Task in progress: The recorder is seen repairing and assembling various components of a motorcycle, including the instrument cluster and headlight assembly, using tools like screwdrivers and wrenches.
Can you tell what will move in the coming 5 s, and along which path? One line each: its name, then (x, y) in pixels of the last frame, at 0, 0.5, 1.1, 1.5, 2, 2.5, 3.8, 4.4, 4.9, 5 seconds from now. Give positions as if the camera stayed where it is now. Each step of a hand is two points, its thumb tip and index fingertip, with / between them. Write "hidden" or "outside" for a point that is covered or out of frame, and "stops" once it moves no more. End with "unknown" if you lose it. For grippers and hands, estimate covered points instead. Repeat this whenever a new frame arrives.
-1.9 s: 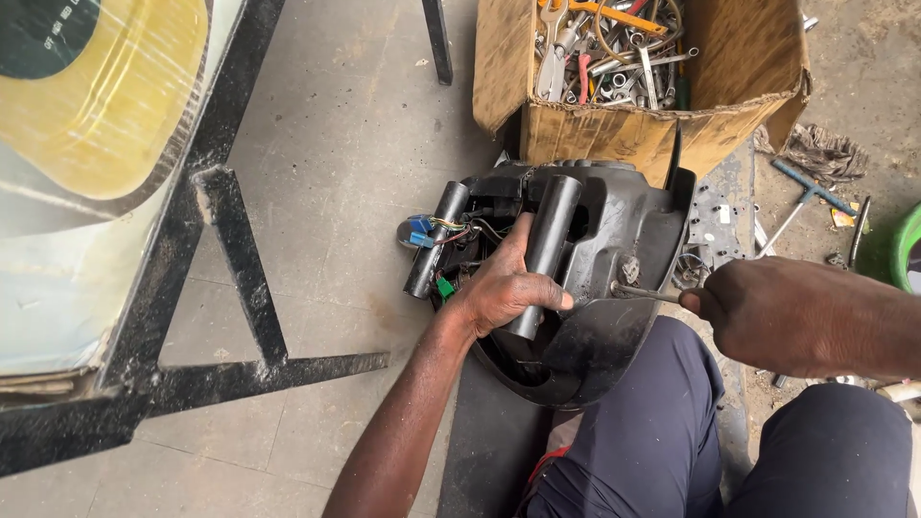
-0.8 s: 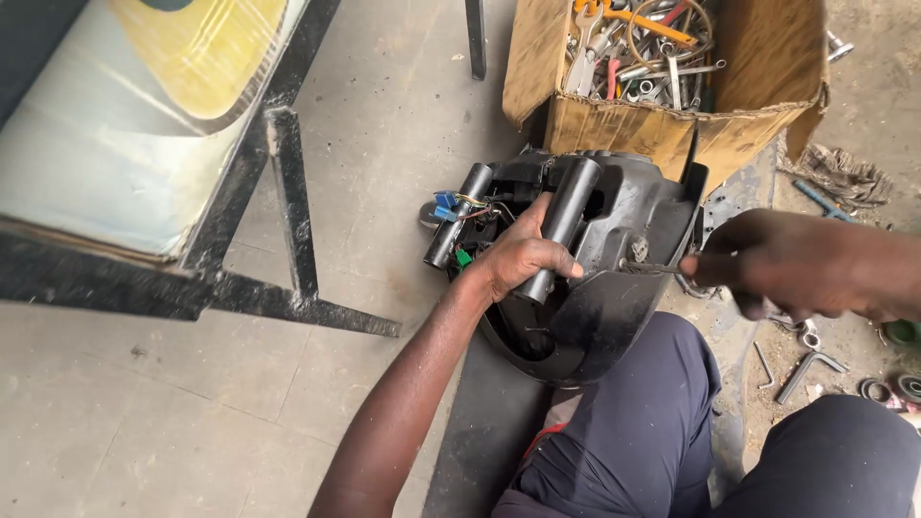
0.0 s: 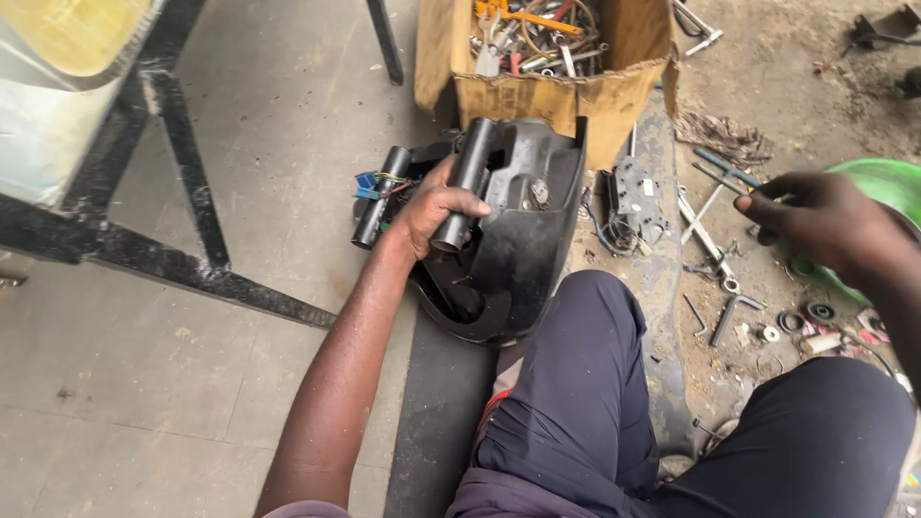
black motorcycle headlight and instrument cluster assembly: (482, 223) (486, 224) (487, 220) (481, 219) (479, 225) (473, 233) (448, 183) (449, 205) (462, 210) (455, 204)
green-handled screwdriver: (741, 194) (633, 324) (636, 319) (640, 314) hidden hidden hidden hidden hidden hidden
left hand: (481, 210)/(485, 165) (482, 199)/(484, 163) (492, 179)/(456, 170) (481, 201)/(458, 173) (502, 191)/(465, 167) (374, 166)/(358, 183) (379, 210)/(353, 185) (426, 295)/(409, 302) (368, 269)/(310, 264) (360, 240)/(308, 215)
right hand: (732, 208)/(743, 210) (628, 328)/(630, 322) (636, 291)/(637, 289) (668, 225)/(665, 219) (542, 172)/(564, 170) (550, 182)/(564, 168) (583, 152)/(562, 144) (566, 161)/(566, 171) (595, 193)/(594, 199) (588, 194)/(591, 182)

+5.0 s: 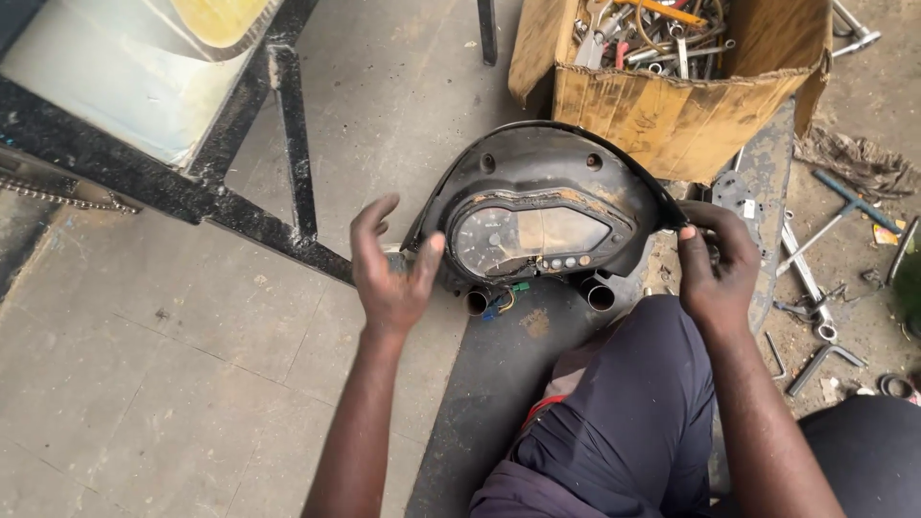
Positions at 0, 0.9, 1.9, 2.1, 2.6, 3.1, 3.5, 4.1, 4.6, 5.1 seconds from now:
black motorcycle headlight and instrument cluster assembly: (535, 213) (559, 196) (558, 192) (553, 198) (548, 196) (552, 199) (556, 192) (546, 193) (564, 216) (558, 237)
left hand: (435, 241)/(389, 208) (470, 222)/(465, 190) (433, 267)/(420, 231) (436, 265)/(417, 229) (421, 251)/(420, 225) (427, 249)/(424, 224) (435, 240)/(430, 211) (444, 260)/(442, 253) (468, 281)/(447, 308) (470, 309)/(458, 355)
right hand: (690, 229)/(695, 215) (684, 171)/(681, 174) (592, 237)/(571, 239) (614, 228)/(563, 226) (599, 232)/(569, 249) (582, 236)/(555, 254) (558, 251)/(537, 246) (577, 237)/(552, 262) (583, 249)/(583, 263) (593, 254)/(557, 255)

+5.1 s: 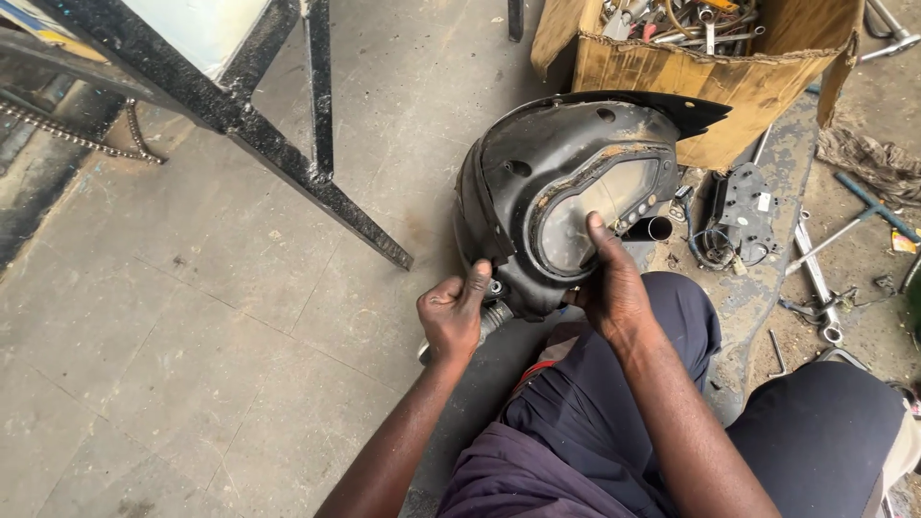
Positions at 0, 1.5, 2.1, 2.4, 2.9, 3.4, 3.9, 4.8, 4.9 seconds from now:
black motorcycle headlight and instrument cluster assembly: (568, 201) (558, 208) (570, 217) (577, 221) (574, 233) (578, 226) stops
left hand: (478, 269)/(464, 314) (523, 258)/(507, 212) (515, 249)/(496, 207) (512, 251)/(492, 207) (514, 252)/(510, 206) (512, 242)/(505, 201) (537, 302)/(498, 181) (505, 284)/(488, 163) (499, 280)/(491, 162)
right hand: (603, 217)/(568, 222) (616, 254)/(580, 249) (636, 284)/(599, 273) (644, 300)/(607, 286) (647, 303)/(618, 289) (646, 296)/(606, 282) (621, 285)/(577, 269) (572, 139)/(600, 78) (522, 125)/(557, 85)

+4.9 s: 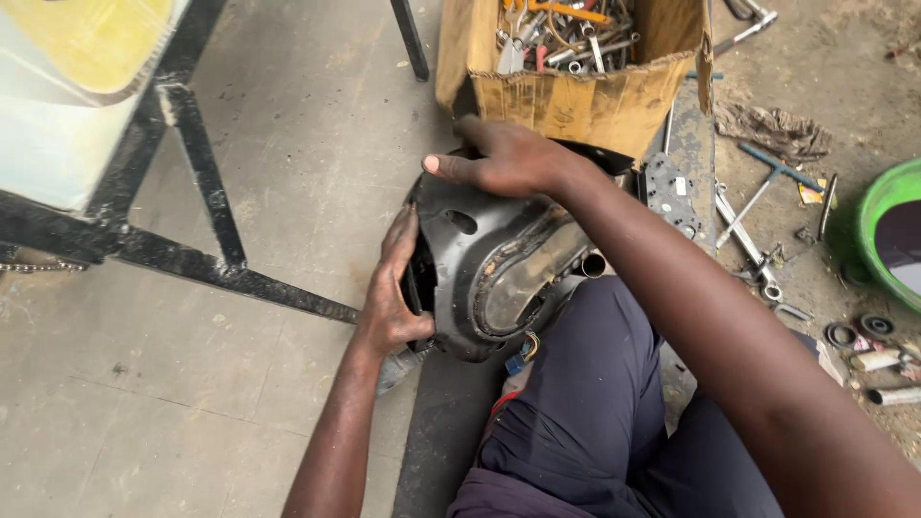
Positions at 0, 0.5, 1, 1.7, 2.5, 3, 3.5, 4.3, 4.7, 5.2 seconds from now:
black motorcycle headlight and instrument cluster assembly: (504, 248) (509, 259) (507, 256) (500, 264) (534, 280) (540, 289) (541, 273) (507, 239) (524, 237) (526, 212)
left hand: (442, 318)/(414, 206) (429, 293)/(410, 189) (434, 299)/(446, 222) (464, 331)/(451, 282) (463, 325)/(460, 266) (480, 325)/(473, 272) (489, 341)/(476, 287) (474, 331)/(466, 284) (458, 313)/(471, 263) (461, 284)/(462, 228)
right hand: (434, 169)/(466, 124) (434, 157)/(475, 168) (475, 168)/(495, 181) (524, 214)/(561, 240) (583, 247)/(628, 269) unknown

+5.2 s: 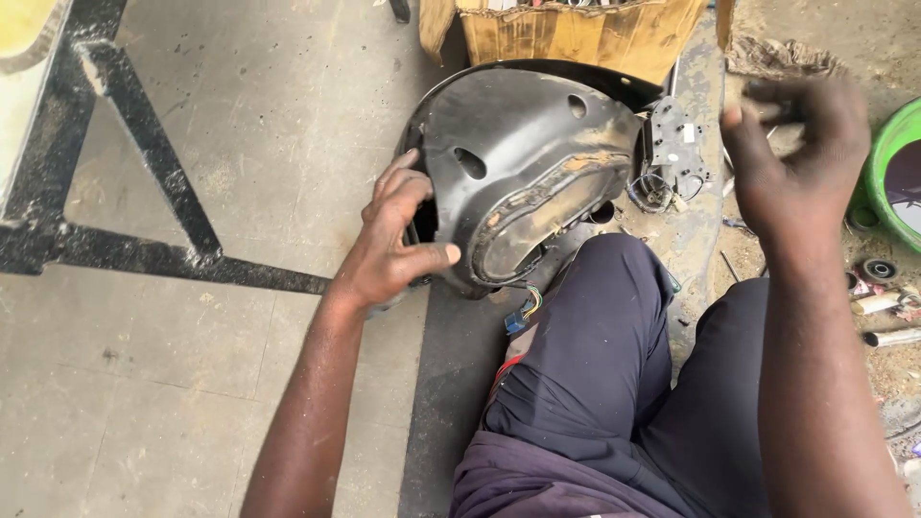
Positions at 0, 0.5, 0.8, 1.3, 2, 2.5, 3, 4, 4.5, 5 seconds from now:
black motorcycle headlight and instrument cluster assembly: (521, 176) (526, 176) (533, 171) (537, 155) (487, 151) (488, 127) (519, 136) (477, 140) (467, 149) (526, 138)
left hand: (451, 259)/(449, 196) (488, 255)/(425, 197) (506, 254)/(426, 193) (502, 187)/(431, 176) (421, 58)/(366, 78) (420, 9)/(370, 40) (418, 1)/(407, 5) (341, 25)/(350, 15) (327, 40)/(336, 39) (363, 35)/(369, 28)
right hand: (731, 126)/(744, 118) (621, 188)/(641, 156) (589, 215)/(637, 135) (586, 195)/(647, 132) (609, 185)/(639, 124) (567, 198)/(613, 175) (598, 212)/(640, 192) (511, 265)/(557, 233) (501, 278)/(539, 254) (614, 226)/(665, 174)

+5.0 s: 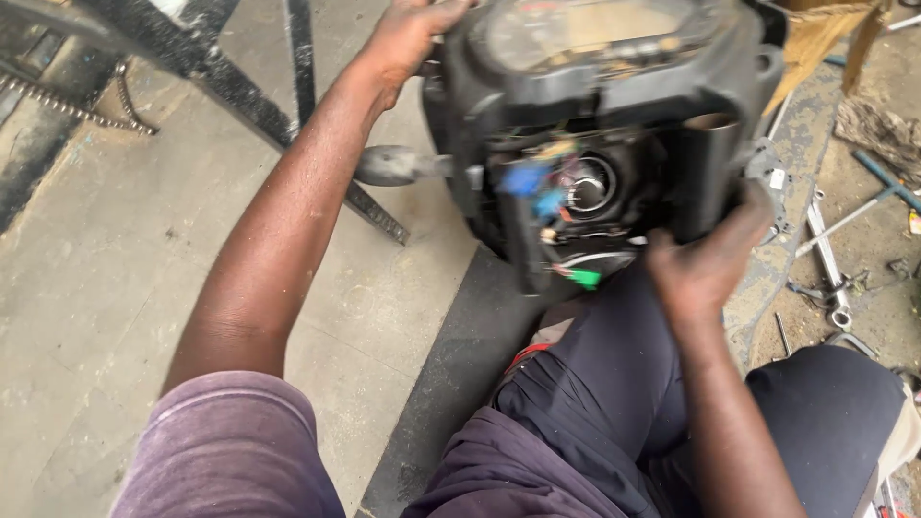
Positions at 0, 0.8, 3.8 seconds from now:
left hand: (463, 4)/(468, 2) (512, 43)/(505, 91) unknown
right hand: (667, 235)/(733, 188) (648, 183)/(677, 159) outside

